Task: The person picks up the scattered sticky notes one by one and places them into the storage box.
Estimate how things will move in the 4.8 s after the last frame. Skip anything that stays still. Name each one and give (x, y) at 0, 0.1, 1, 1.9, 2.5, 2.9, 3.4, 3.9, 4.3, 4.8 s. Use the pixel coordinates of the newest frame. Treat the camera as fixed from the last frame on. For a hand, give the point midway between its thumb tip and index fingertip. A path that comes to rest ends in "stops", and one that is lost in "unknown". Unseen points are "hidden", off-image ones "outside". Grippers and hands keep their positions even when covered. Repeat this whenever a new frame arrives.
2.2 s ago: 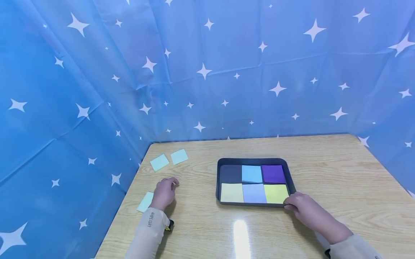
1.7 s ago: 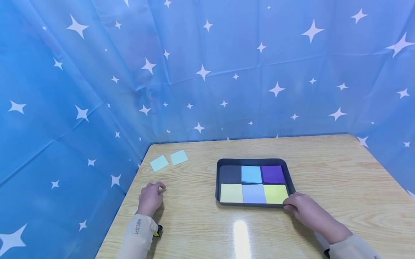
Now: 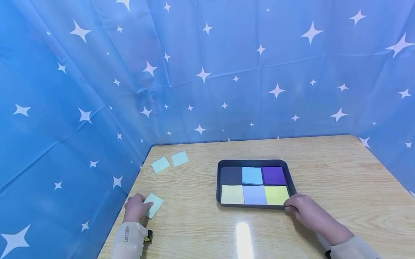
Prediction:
pale green sticky note: (152, 205) (152, 205) (154, 203) (163, 198) (175, 191) (182, 187) (192, 181) (203, 175) (214, 172) (224, 171)
left hand: (153, 203) (153, 203) (154, 196) (166, 189) (178, 183) (185, 178) (196, 173) (207, 167) (217, 164) (229, 164)

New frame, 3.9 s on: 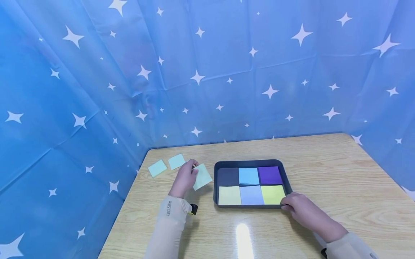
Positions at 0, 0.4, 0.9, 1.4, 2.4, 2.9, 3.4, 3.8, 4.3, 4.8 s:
pale green sticky note: (200, 177) (210, 174) (221, 172) (226, 173) (228, 177) stops
left hand: (203, 168) (214, 165) (226, 165) (232, 166) (234, 171) (234, 168) (230, 169) (218, 167) (202, 167) (191, 165)

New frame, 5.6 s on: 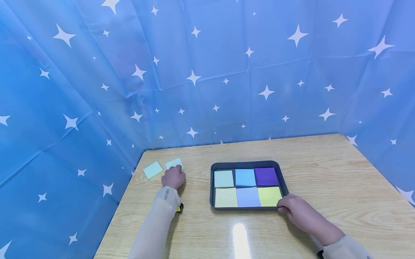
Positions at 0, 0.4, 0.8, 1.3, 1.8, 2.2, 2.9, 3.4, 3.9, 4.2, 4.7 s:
pale green sticky note: (174, 165) (175, 168) (175, 168) (176, 167) (175, 167) (175, 169) (177, 172) (182, 175) (189, 174) (193, 175) (200, 172)
left hand: (186, 169) (185, 169) (184, 167) (182, 166) (181, 166) (180, 167) (178, 165) (184, 166) (193, 165) (197, 165) (203, 162)

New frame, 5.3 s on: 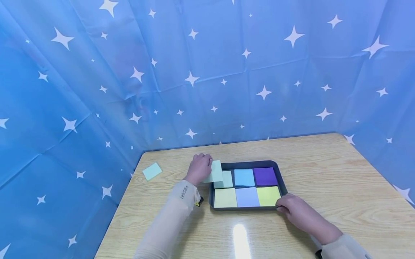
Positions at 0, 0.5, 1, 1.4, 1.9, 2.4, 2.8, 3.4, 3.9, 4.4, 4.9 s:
pale green sticky note: (213, 171) (223, 176) stops
left hand: (217, 160) (227, 165) (227, 167) (227, 168) (225, 168) (221, 168) (216, 168) (206, 170) (193, 170) (179, 170) (169, 169)

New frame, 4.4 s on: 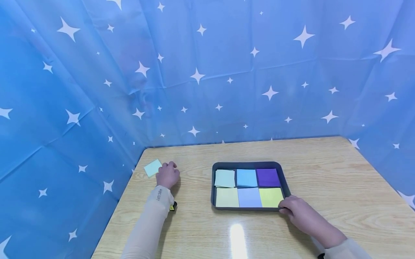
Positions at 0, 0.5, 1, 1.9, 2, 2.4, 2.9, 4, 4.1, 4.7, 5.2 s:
pale green sticky note: (154, 168) (154, 168) (154, 167) (153, 168) (154, 168) (159, 171) (165, 173) (168, 174) (168, 174) (175, 172) (188, 169)
left hand: (182, 168) (171, 167) (160, 168) (164, 168) (164, 170) (168, 172) (173, 174) (175, 167) (173, 165) (178, 162) (194, 161)

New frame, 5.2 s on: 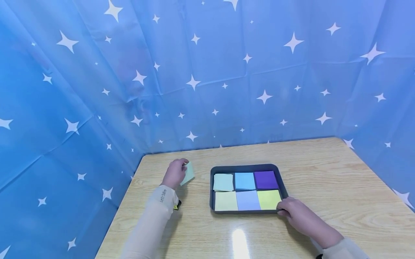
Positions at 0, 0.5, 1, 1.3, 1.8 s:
pale green sticky note: (185, 173) (195, 171) (211, 170) (218, 174) hidden
left hand: (192, 165) (202, 163) (217, 163) (225, 166) unknown

